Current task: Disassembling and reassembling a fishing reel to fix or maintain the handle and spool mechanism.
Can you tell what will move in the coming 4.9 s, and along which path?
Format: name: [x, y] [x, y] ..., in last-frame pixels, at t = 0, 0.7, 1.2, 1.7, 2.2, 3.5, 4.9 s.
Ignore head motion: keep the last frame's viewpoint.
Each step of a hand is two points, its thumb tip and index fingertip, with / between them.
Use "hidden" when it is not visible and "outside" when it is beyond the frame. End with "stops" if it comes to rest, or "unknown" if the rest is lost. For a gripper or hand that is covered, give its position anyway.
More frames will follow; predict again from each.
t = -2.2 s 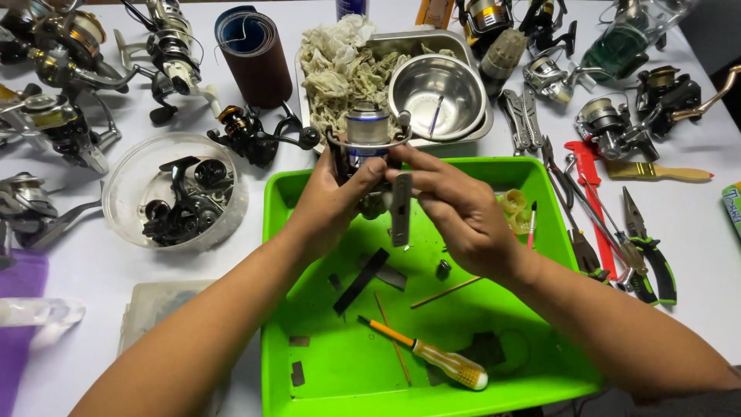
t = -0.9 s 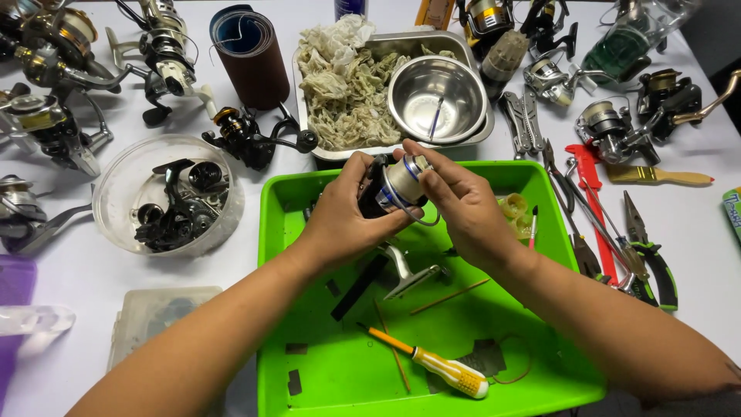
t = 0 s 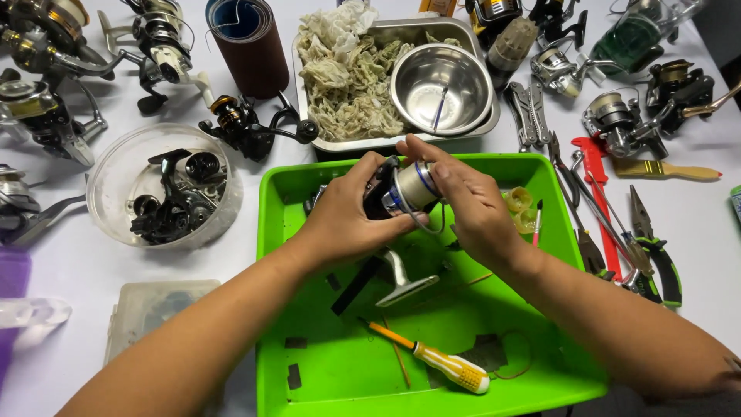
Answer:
silver and blue spool with line: [415, 186] [408, 171] [414, 189] [412, 177] [408, 177] stops
small round drag knob: hidden [426, 159] [438, 180] [430, 167] [430, 167] [428, 166] [426, 162]
left hand: [421, 220]/[396, 176] [412, 209]/[383, 166] [420, 213]/[404, 183] [415, 209]/[402, 184] [420, 201]/[398, 168] stops
right hand: [438, 166]/[408, 138] [434, 158]/[424, 147] [444, 173]/[412, 154] [445, 164]/[433, 141] [437, 164]/[427, 148] [441, 168]/[431, 152] [436, 162]/[433, 155]

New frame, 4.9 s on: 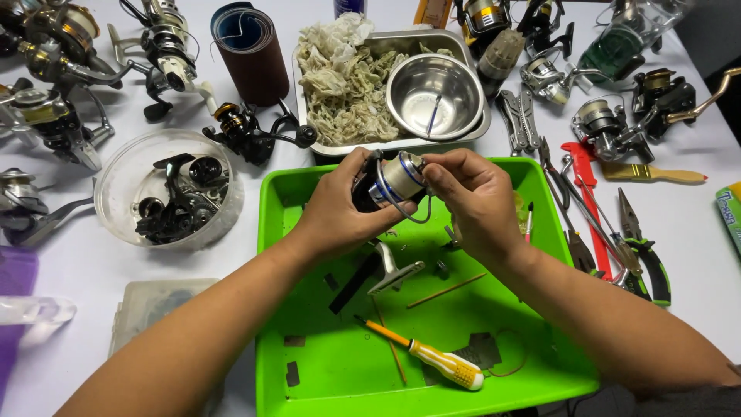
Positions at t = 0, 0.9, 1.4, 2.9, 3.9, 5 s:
black and silver fishing reel body: [370, 203] [372, 207] [373, 206] [371, 207] [371, 208] [372, 218]
silver and blue spool with line: [399, 177] [404, 184] [406, 181] [404, 184] [402, 184] [408, 196]
left hand: [411, 206]/[388, 169] [412, 211]/[392, 176] [411, 210]/[390, 175] [415, 213]/[376, 190] [408, 211]/[388, 177] [411, 220]/[401, 200]
right hand: [428, 166]/[425, 159] [435, 169]/[422, 157] [442, 167]/[435, 158] [434, 179]/[437, 167] [434, 172]/[426, 157] [441, 188]/[416, 171]

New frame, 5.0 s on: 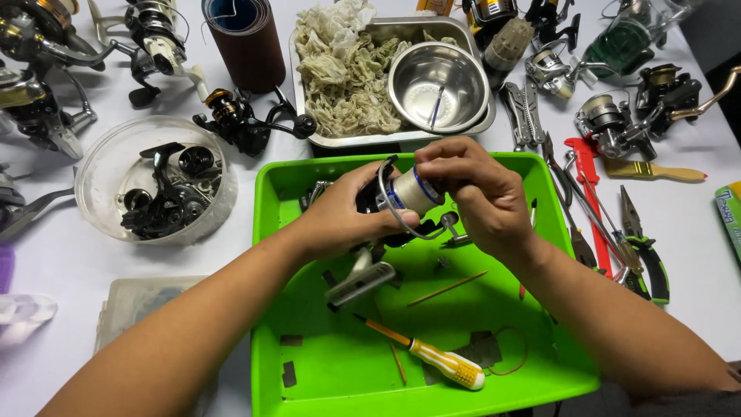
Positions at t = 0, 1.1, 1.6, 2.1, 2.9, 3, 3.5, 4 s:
silver and blue spool with line: [413, 191] [412, 180] [417, 191] [411, 182] [411, 180] [411, 182] [418, 179] [417, 175]
left hand: [416, 217]/[405, 195] [417, 208]/[401, 180] [421, 221]/[406, 184] [418, 209]/[398, 174] stops
right hand: [448, 183]/[423, 166] [440, 174]/[436, 144] [444, 163]/[440, 156] [434, 174]/[432, 156] [441, 171]/[424, 154] [442, 175]/[428, 167] [450, 164]/[435, 151] [446, 166]/[441, 148]

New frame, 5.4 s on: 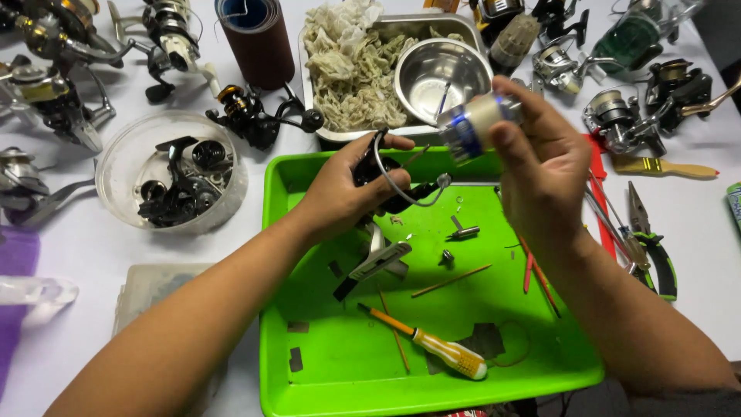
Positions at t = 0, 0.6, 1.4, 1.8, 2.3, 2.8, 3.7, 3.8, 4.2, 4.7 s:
black and silver fishing reel body: [377, 191] [341, 163] [373, 199] [390, 199] [387, 237] [354, 253] [364, 251] [369, 246] stops
silver and blue spool with line: [475, 125] [355, 342] [349, 348] [349, 348] [349, 348] [349, 348] [402, 355] [426, 334] [448, 163] [445, 166]
small round drag knob: [511, 110] [354, 344] [349, 352] [349, 352] [349, 352] [349, 352] [391, 357] [409, 328] [414, 155] [421, 160]
left hand: [405, 175]/[409, 148] [338, 121]/[356, 114] [378, 146]/[415, 140] [385, 154]/[423, 165] [362, 102]/[391, 73] [374, 259]/[392, 217] [384, 375]/[416, 339] [417, 353]/[439, 308] [443, 192]/[448, 129] [417, 178]/[406, 140]
right hand: [502, 134]/[499, 90] [366, 361]/[332, 330] [383, 238]/[362, 206] [397, 220]/[386, 203] [383, 250]/[374, 233] [337, 234]/[319, 194] [415, 255]/[353, 178] [388, 273]/[355, 182] [478, 232]/[434, 127] [445, 192]/[427, 140]

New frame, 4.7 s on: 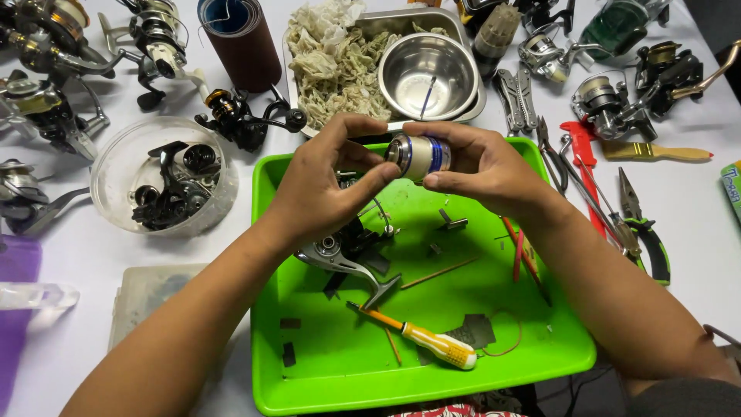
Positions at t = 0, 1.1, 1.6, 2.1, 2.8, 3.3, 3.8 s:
silver and blue spool with line: [421, 158] [425, 163] [422, 190] [445, 271] [449, 203] stops
small round drag knob: [397, 153] [385, 149] [379, 142] [381, 142] [385, 152] [399, 180] hidden
left hand: [394, 171]/[383, 134] [376, 152]/[381, 144] [374, 145]/[379, 141] [374, 145]/[377, 139] [380, 155]/[380, 151] [393, 176]/[394, 171] [384, 232]/[381, 183]
right hand: [426, 184]/[408, 133] [415, 197]/[412, 140] [414, 203]/[402, 155] [447, 273]/[432, 224] [458, 230]/[442, 188] [410, 203]/[402, 171] [426, 165]/[424, 158]

